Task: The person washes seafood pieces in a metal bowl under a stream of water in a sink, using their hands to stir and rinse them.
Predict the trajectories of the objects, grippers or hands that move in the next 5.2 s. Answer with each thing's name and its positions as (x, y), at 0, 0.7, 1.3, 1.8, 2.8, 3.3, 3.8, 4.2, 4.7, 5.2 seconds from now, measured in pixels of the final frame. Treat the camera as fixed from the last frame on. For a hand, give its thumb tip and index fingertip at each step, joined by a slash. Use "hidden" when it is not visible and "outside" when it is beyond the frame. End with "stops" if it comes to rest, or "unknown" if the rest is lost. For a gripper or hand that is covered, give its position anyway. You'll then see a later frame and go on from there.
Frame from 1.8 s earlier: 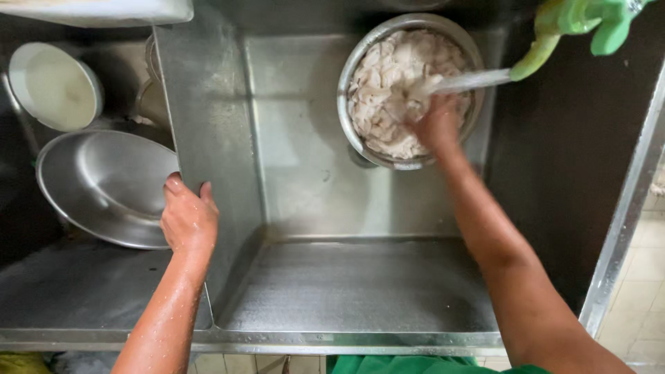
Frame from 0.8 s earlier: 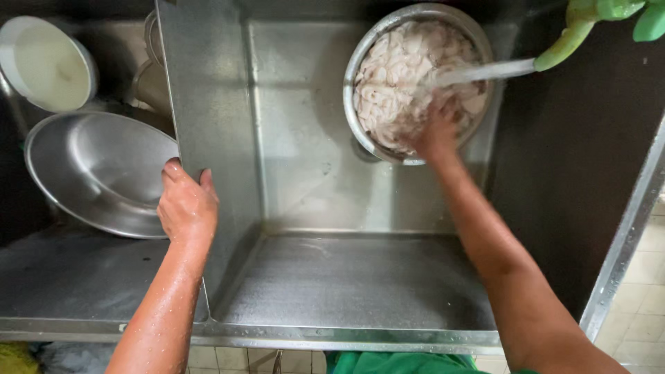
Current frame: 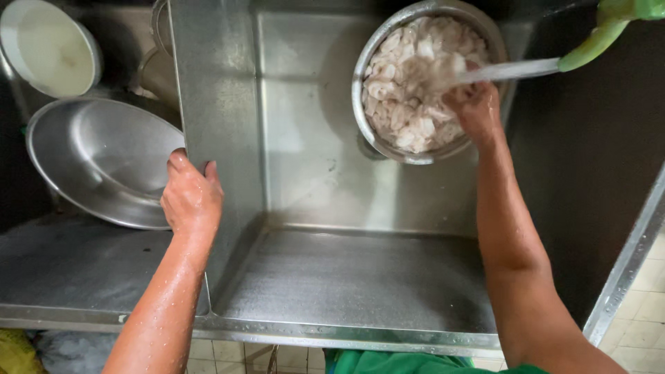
right hand: (448, 98)/(453, 85) (451, 76)/(446, 74) (367, 106)/(386, 56) (412, 79)/(409, 77) (457, 78)/(462, 69) (414, 114)/(433, 90) (450, 88)/(451, 80) (438, 100)/(447, 81) (484, 68)/(478, 66) (415, 101)/(436, 74)

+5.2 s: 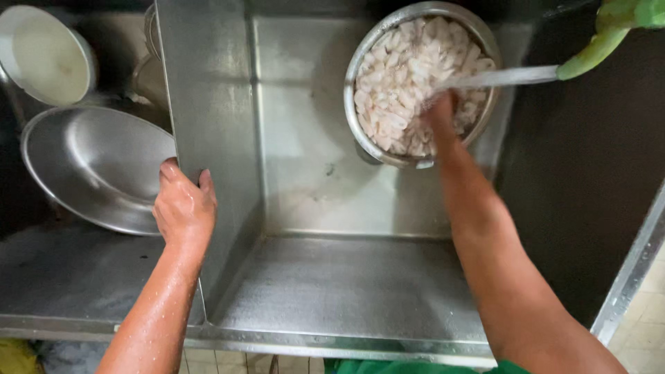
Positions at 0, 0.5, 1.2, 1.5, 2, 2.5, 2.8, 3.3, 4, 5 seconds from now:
left hand: (206, 171)/(172, 161) (205, 171)/(172, 163) (207, 170)/(174, 162) (205, 169)/(171, 161) (208, 171)/(173, 162) (208, 178)/(170, 159) (368, 172)/(348, 137) (403, 71)/(369, 66) (431, 74)/(426, 64) (421, 41)/(418, 44)
right hand: (413, 104)/(434, 77) (441, 121)/(467, 73) (462, 77)/(474, 60) (428, 135)/(452, 91) (454, 85)/(470, 69) (417, 97)/(448, 73) (429, 110)/(439, 92) (445, 101)/(452, 88) (460, 76)/(455, 80) (419, 81)/(433, 56)

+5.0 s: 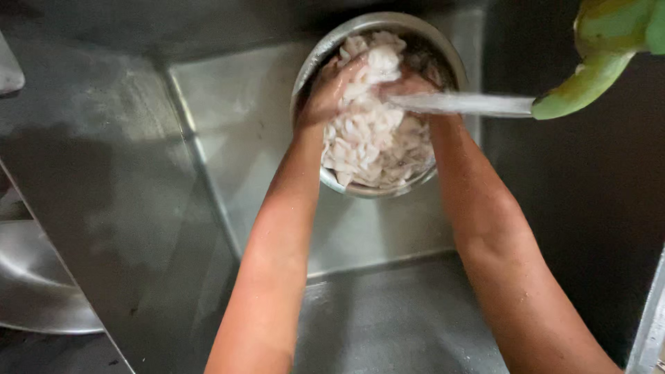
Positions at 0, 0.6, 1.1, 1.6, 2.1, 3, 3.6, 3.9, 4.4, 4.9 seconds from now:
pale sliced seafood pieces: (376, 110) (386, 126) (383, 117) (385, 124) (390, 125) (392, 118) (383, 102) (384, 104) (404, 127) (385, 117)
left hand: (364, 58)/(363, 55) (394, 117)/(384, 104) (357, 120)/(332, 107) (387, 126)/(379, 113) (365, 130)/(336, 99) (394, 117)/(378, 96) (365, 143)/(359, 127) (378, 135)/(362, 117) (407, 116)/(381, 75) (359, 112)/(330, 95)
right hand: (375, 95)/(386, 60) (422, 134)/(426, 98) (388, 152)/(437, 111) (386, 146)/(393, 108) (408, 150)/(448, 98) (421, 124)/(416, 102) (386, 156)/(393, 125) (391, 149)/(380, 131) (436, 123)/(428, 95) (396, 139)/(424, 110)

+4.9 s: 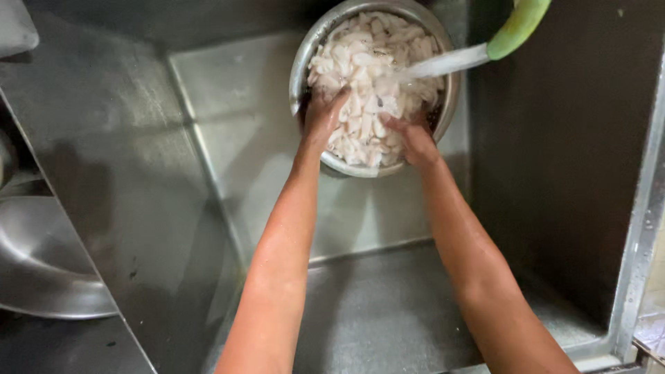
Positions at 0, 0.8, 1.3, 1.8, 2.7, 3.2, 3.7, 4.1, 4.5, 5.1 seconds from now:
pale sliced seafood pieces: (373, 89) (374, 84) (381, 84) (391, 79) (391, 79) (391, 79) (385, 71) (385, 76) (373, 92) (360, 101)
left hand: (350, 89)/(324, 77) (366, 80)/(365, 72) (370, 94)/(370, 69) (384, 54)/(397, 40) (392, 8)/(404, 12) (405, 35)/(428, 30) (289, 178)/(274, 147) (172, 269)/(108, 252) (163, 274)/(114, 267) (160, 265)/(119, 259)
right hand: (386, 117)/(413, 92) (390, 92)/(389, 80) (409, 77)/(388, 62) (432, 67)/(423, 66) (412, 56)/(421, 47) (400, 20)/(410, 2) (377, 64)/(372, 61) (352, 134)/(374, 98) (372, 86)/(381, 65) (394, 70)/(383, 62)

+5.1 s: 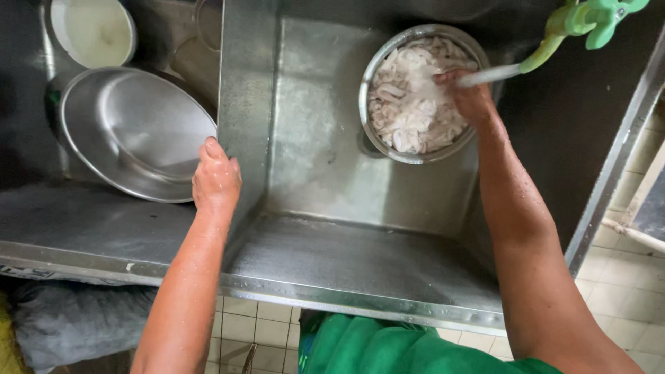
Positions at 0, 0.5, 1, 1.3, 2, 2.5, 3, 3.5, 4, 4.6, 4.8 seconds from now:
right hand: (446, 90)/(440, 81) (456, 92)/(447, 82) (453, 91)/(448, 79) (451, 92)/(450, 81) (454, 91)/(453, 78) (427, 108)/(436, 89) (383, 112)/(398, 94) (437, 106)/(446, 96) (405, 114)/(429, 96) (422, 130)/(446, 99) (421, 114)/(438, 99)

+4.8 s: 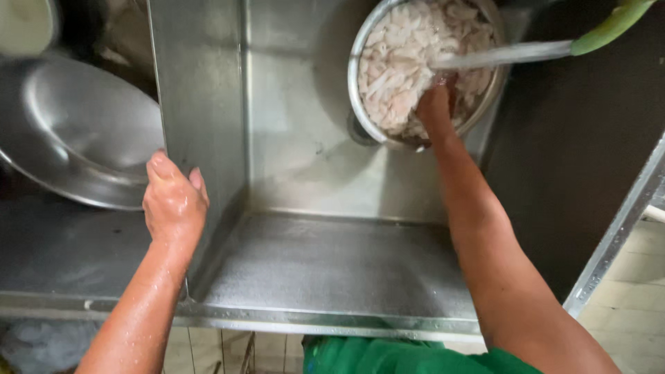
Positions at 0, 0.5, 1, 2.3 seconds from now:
right hand: (417, 90)/(437, 71) (419, 149)/(419, 144) (387, 156)/(387, 138) (434, 54)/(437, 62)

